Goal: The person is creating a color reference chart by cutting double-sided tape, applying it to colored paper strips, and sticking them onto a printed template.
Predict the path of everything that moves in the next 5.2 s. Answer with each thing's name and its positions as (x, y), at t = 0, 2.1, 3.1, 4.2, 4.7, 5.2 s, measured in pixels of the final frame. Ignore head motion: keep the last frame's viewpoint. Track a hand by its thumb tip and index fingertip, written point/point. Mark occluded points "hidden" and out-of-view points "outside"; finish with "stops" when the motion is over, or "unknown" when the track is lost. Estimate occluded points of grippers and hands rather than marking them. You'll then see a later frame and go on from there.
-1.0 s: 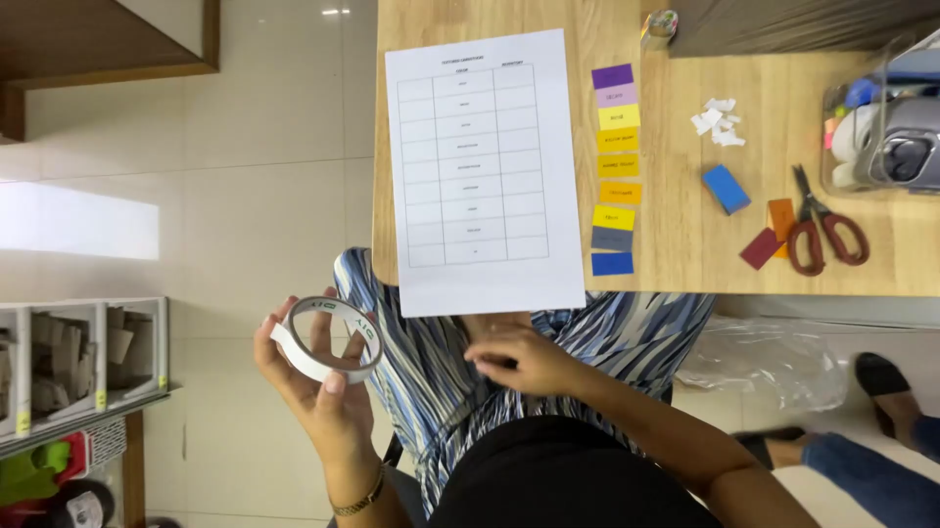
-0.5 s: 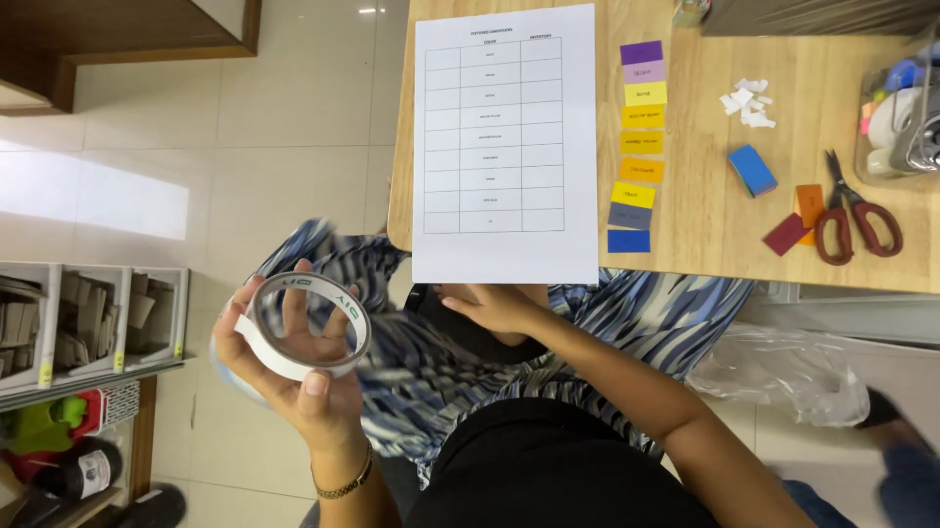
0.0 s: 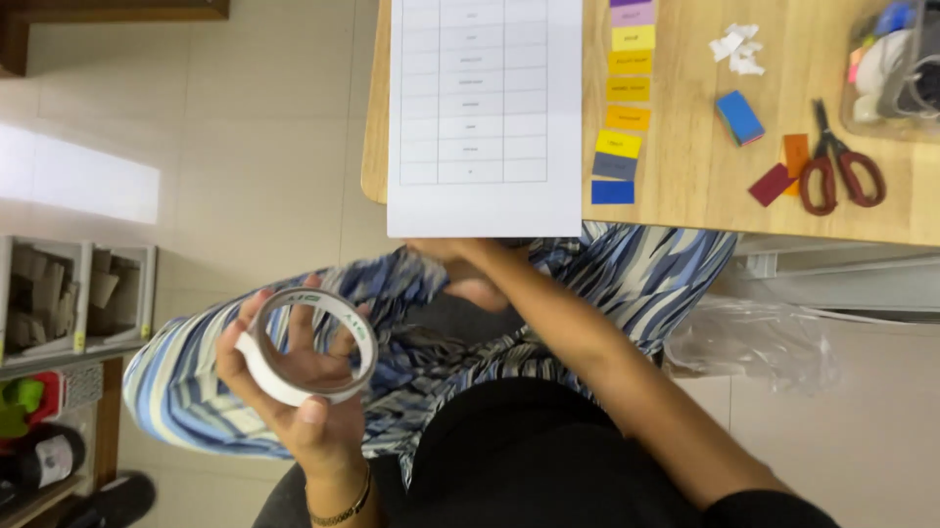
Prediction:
white double-sided tape roll: (307, 348) (553, 156) (569, 198) (552, 220) stops
red-handled scissors: (833, 161) (695, 247) (677, 228) (668, 202) (672, 213) (672, 230)
left hand: (322, 400)/(238, 332) (555, 190)/(581, 117) (574, 246)/(613, 158) (565, 228)/(600, 174) (566, 233)/(608, 182) (570, 237)/(609, 176)
right hand: (400, 236)/(412, 247) (692, 292)/(695, 228) (684, 278)/(664, 233) (673, 254)/(675, 202) (680, 270)/(675, 212) (681, 286)/(665, 236)

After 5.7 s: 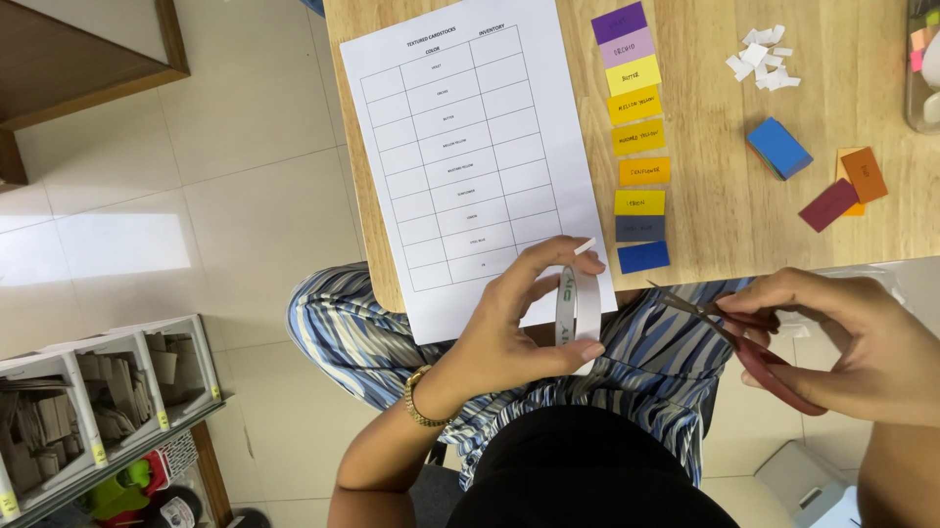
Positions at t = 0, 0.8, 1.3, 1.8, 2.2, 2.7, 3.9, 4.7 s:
white double-sided tape roll: (577, 315) (590, 338) (598, 358) (595, 353) (605, 368) (612, 374) (614, 382) (583, 429)
red-handled scissors: (739, 339) (648, 317) (651, 333) (713, 358) (712, 359) (708, 359) (886, 199) (858, 186)
small white tape piece: (585, 246) (593, 278) (588, 280) (548, 253) (556, 260) (576, 266) (580, 256) (568, 297)
small white tape piece: hidden hidden hidden hidden hidden (630, 330) (637, 282) hidden
left hand: (593, 352)/(583, 249) (628, 385)/(581, 285) (634, 400)/(584, 274) (609, 379)/(546, 251) (609, 394)/(554, 259) (615, 404)/(575, 263) (614, 396)/(580, 256) (585, 425)/(568, 299)
right hand: (739, 370)/(724, 307) (621, 337)/(629, 280) (621, 337)/(643, 298) (686, 387)/(671, 317) (696, 400)/(666, 349) (688, 394)/(656, 350) (891, 233)/(924, 193) (656, 285)/(656, 273)

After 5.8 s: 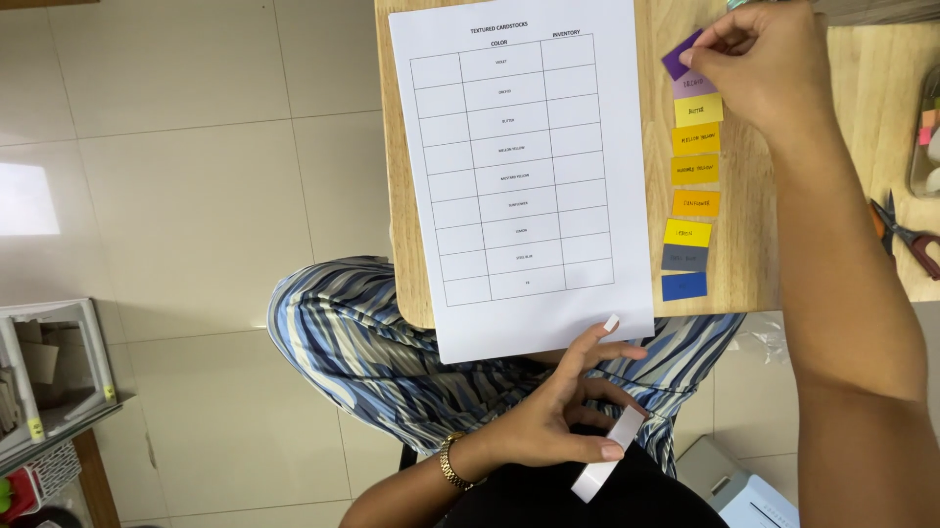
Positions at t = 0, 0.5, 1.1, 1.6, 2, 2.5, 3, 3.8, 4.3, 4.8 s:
white double-sided tape roll: (608, 453) (605, 455) (604, 457) (603, 462) (599, 462) (605, 463) (607, 464) (615, 468) (605, 455) (578, 443)
dark purple paper strip: (680, 57) (678, 63) (677, 69) (693, 36) stops
lilac paper strip: (693, 85) (693, 85) (693, 85) (693, 85) (693, 85) (682, 73) (683, 79) (693, 71) (693, 71) (682, 63)
small white tape piece: (611, 323) (608, 324) (610, 328) (613, 334) (614, 340) (623, 343) (626, 343) (624, 343) (656, 185) (681, 68)
small white tape piece: (686, 57) (683, 57) (686, 46) (688, 37) (689, 29) stops
left hand: (618, 452)/(612, 323) (616, 453)/(610, 325) (616, 454)/(610, 327) (617, 462)/(610, 331) (615, 458)/(610, 338) (622, 459)/(620, 340) (625, 459)/(621, 340) (628, 466)/(619, 344) (625, 442)/(627, 344) (598, 424)/(620, 373)
right hand: (691, 53)/(693, 59) (698, 51)/(687, 58) (697, 58)/(688, 67) (699, 56)/(688, 34) (691, 62)/(696, 7) (715, 89)/(682, 70) (709, 94)/(686, 62) (648, 343)/(628, 304) (709, 192)/(714, 196) (688, 60)/(689, 66)

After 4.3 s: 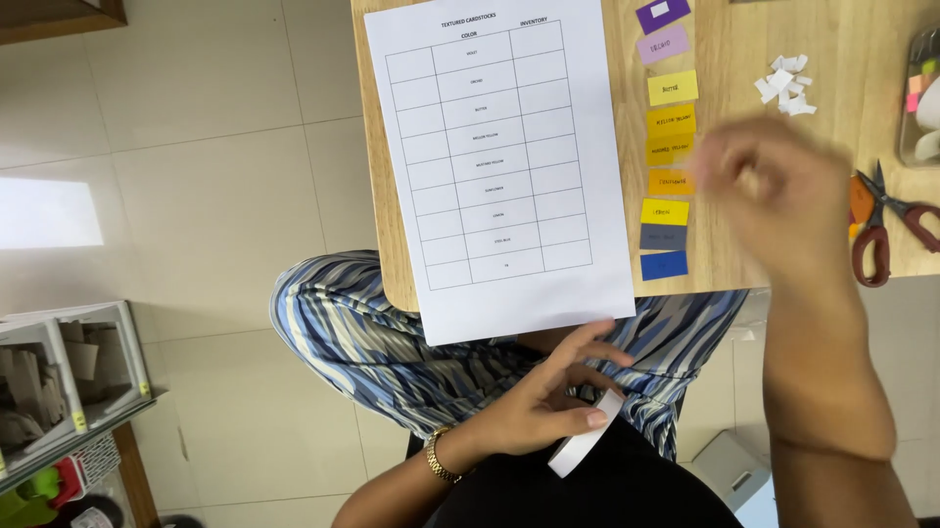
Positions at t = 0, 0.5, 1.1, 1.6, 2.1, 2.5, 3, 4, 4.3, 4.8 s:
white double-sided tape roll: (586, 433) (560, 421) (567, 439) (579, 397) (597, 354) (631, 357) (641, 348) (627, 347) (621, 361) (620, 375)
red-handled scissors: (886, 219) (886, 219) (886, 219) (886, 219) (886, 219) (886, 219) (875, 204) (781, 339) (724, 348) (716, 348)
small white tape piece: (634, 166) (662, 50) (668, 44) (674, 39) stops
left hand: (605, 420)/(609, 325) (579, 403)/(603, 353) (579, 424)/(609, 385) (609, 465)/(608, 349) (641, 423)/(610, 278) (654, 415)/(648, 299) (657, 416)/(655, 300) (644, 420)/(645, 292) (635, 438)/(643, 303) (640, 446)/(655, 319)
right hand: (686, 171)/(690, 174) (671, 42)/(671, 48) (664, 53)/(665, 42) (682, 71)/(684, 39) (610, 317)/(615, 311) (644, 313)/(658, 282) (867, 244)/(895, 215) (770, 362)/(763, 283) (723, 383)/(683, 316) (724, 379)/(667, 320)

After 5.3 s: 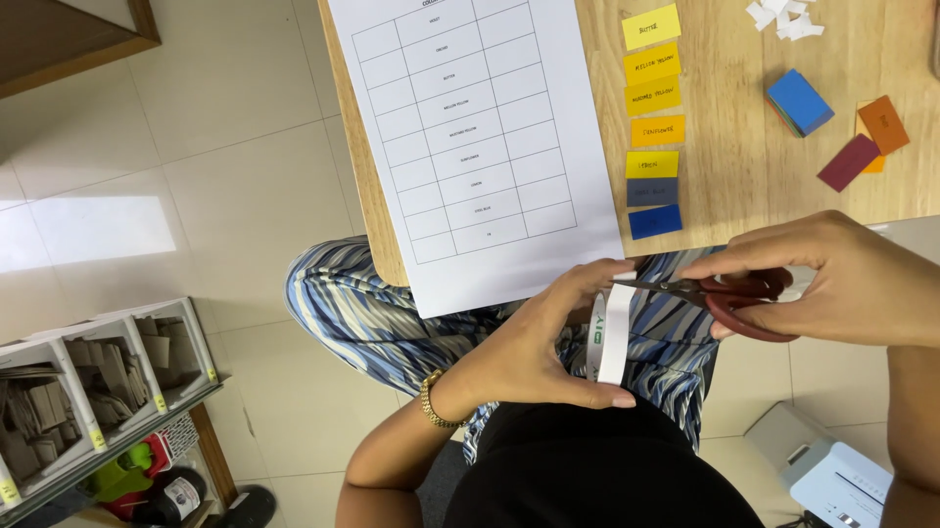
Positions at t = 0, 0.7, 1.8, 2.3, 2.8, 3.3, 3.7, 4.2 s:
white double-sided tape roll: (609, 334) (596, 313) (603, 323) (600, 320) (615, 330) (606, 326) (554, 306) (521, 319)
red-handled scissors: (712, 296) (716, 300) (693, 289) (760, 278) outside outside stops
small white tape piece: (624, 276) (581, 248) (590, 258) (582, 249) (597, 258) (633, 169) (658, 106) (649, 34)
small white tape piece: hidden hidden (612, 273) (592, 272) (599, 286) hidden hidden hidden
left hand: (624, 403)/(628, 262) (617, 374)/(588, 237) (620, 391)/(598, 247) (618, 387)/(589, 236) (632, 400)/(602, 244) (646, 380)/(619, 258) (595, 362)/(542, 230) (554, 372)/(520, 248)
right hand: (726, 322)/(676, 276) (718, 337)/(675, 272) (700, 316)/(649, 276) (754, 315)/(715, 236) outside (615, 248)/(621, 241) (666, 110)/(674, 122) (660, 29)/(665, 33)

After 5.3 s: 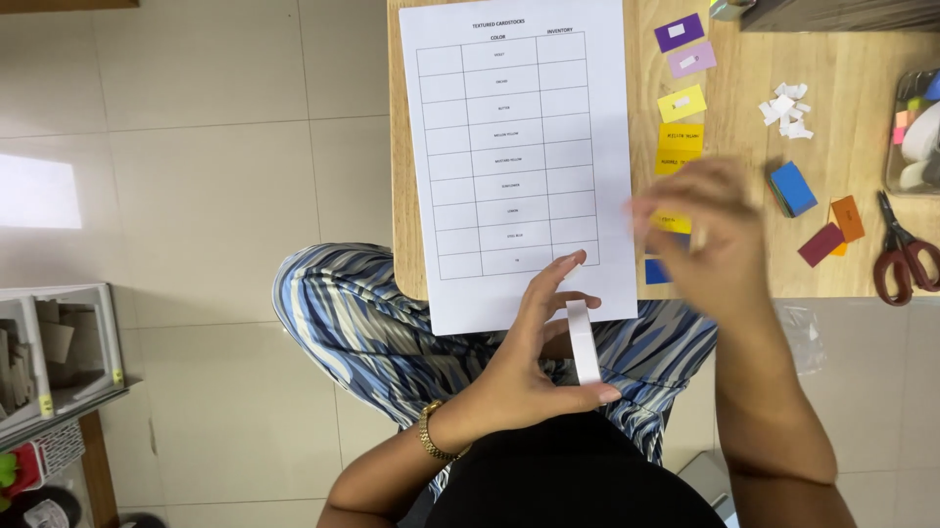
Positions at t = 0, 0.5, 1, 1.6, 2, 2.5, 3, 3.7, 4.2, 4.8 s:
white double-sided tape roll: (583, 343) (593, 334) (575, 333) (573, 335) (577, 348) (588, 366) (558, 358) (625, 367) (639, 392) (666, 385)
small white tape piece: hidden (613, 276) (644, 201) (671, 135) (680, 135) stops
left hand: (615, 395)/(579, 258) (631, 379)/(574, 247) (607, 376)/(568, 256) (605, 377)/(569, 261) (610, 392)/(561, 274) (615, 403)/(568, 283) (582, 388)/(534, 274) (644, 416)/(641, 311) (662, 450)/(660, 355) (684, 440)/(688, 342)
right hand: (636, 207)/(636, 205) (615, 255)/(622, 259) (679, 133)/(686, 143) (670, 127)/(678, 121) (785, 162)/(795, 156) (734, 203)/(765, 243) (777, 205)/(831, 201) (625, 356)/(625, 324) (646, 361)/(658, 358) (665, 349)/(706, 334)

